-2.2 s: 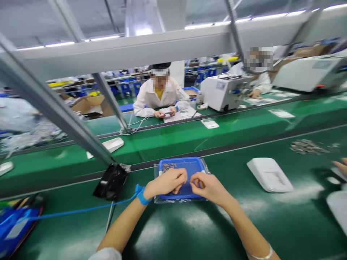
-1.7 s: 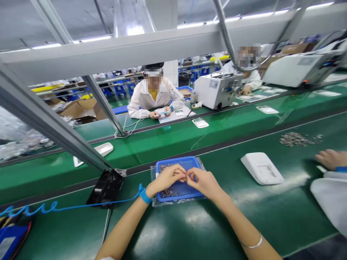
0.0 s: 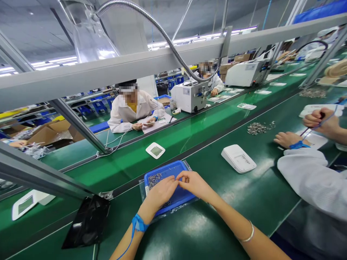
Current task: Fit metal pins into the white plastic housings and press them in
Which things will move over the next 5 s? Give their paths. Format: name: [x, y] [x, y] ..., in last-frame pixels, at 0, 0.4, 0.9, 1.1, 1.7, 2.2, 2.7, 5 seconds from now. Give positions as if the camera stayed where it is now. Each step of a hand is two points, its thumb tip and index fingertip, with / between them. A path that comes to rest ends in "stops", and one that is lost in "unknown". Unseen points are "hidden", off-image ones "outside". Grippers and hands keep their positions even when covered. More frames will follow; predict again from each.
white plastic housing: [239, 158] [239, 158] [239, 158] [239, 158] [243, 163] [216, 252] [213, 242] [211, 240]
left hand: [174, 190]/[181, 185] [177, 214]/[187, 210] [191, 237]/[188, 208] outside/[201, 224] outside/[219, 249] outside/[208, 229] outside/[205, 222] outside/[204, 220]
right hand: [179, 185]/[177, 184] [216, 217]/[216, 217] [217, 219]/[217, 215] [238, 196]/[240, 192] [243, 171]/[247, 163] outside [203, 252]/[208, 256] unknown

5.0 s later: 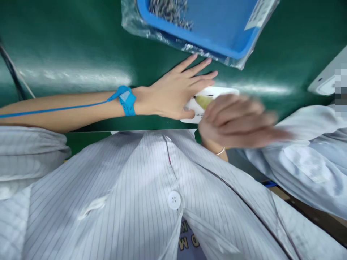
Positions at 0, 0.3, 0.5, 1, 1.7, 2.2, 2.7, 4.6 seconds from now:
white plastic housing: [209, 103] [213, 103] [218, 108] hidden hidden hidden hidden hidden
white plastic housing: [327, 78] [327, 78] [327, 78] [327, 78] [327, 78] [221, 103] [209, 104] [212, 110]
left hand: [193, 115]/[216, 85] [196, 116]/[218, 81] [216, 130]/[238, 80] unknown

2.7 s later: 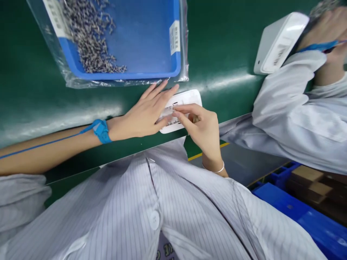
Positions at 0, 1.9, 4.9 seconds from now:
yellow-handled pressing tool: hidden [194, 118] [177, 56]
left hand: [173, 115]/[182, 92] [170, 119]/[184, 98] outside

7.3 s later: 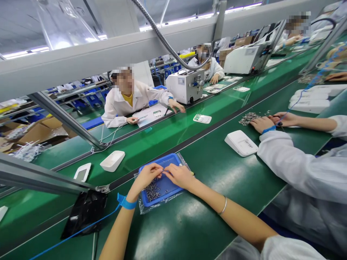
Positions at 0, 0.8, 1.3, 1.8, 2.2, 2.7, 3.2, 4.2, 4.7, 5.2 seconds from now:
white plastic housing: [241, 143] [241, 143] [241, 143] [241, 143] [241, 143] [241, 143] [241, 143] [206, 210] stops
left hand: [165, 169]/[163, 170] [165, 171]/[164, 169] [163, 172]/[161, 170] [163, 172]/[161, 170] [164, 174]/[161, 172] [162, 170]/[161, 168] [179, 200]/[186, 202] [200, 226]/[192, 193] [201, 230]/[194, 195] [201, 232]/[195, 196]
right hand: [164, 173]/[166, 171] [164, 172]/[165, 169] [163, 173]/[164, 170] [162, 175]/[164, 171] [163, 176]/[163, 172] [166, 173]/[166, 171] [221, 154]/[222, 152] [193, 225]/[194, 226] [191, 214]/[195, 216] [190, 213]/[195, 217]

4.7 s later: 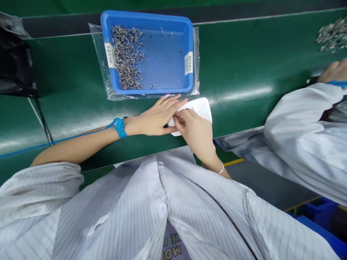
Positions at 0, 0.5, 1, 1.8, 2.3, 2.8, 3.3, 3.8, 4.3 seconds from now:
white plastic housing: [191, 116] [191, 115] [186, 119] [188, 117] [187, 121] hidden hidden hidden hidden
left hand: [180, 131]/[189, 102] [179, 131]/[189, 103] [181, 119]/[190, 103] [178, 130]/[190, 104] [185, 127]/[193, 88] [172, 72]/outside [157, 5]/outside [182, 66]/[176, 65] [181, 109]/[187, 101]

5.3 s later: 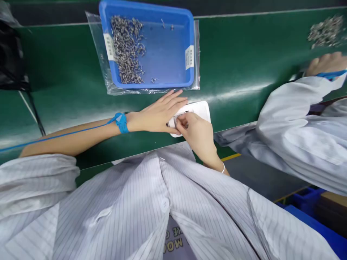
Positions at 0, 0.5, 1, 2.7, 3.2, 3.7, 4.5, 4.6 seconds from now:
yellow-handled pressing tool: hidden hidden [202, 129] hidden hidden [199, 72] [188, 71] [187, 73]
left hand: [182, 134]/[190, 103] [185, 132]/[189, 106] [180, 119]/[188, 105] [176, 127]/[189, 106] [194, 131]/[200, 94] unknown
right hand: [179, 121]/[181, 122] [176, 119]/[179, 123] [197, 106]/[189, 121] unknown

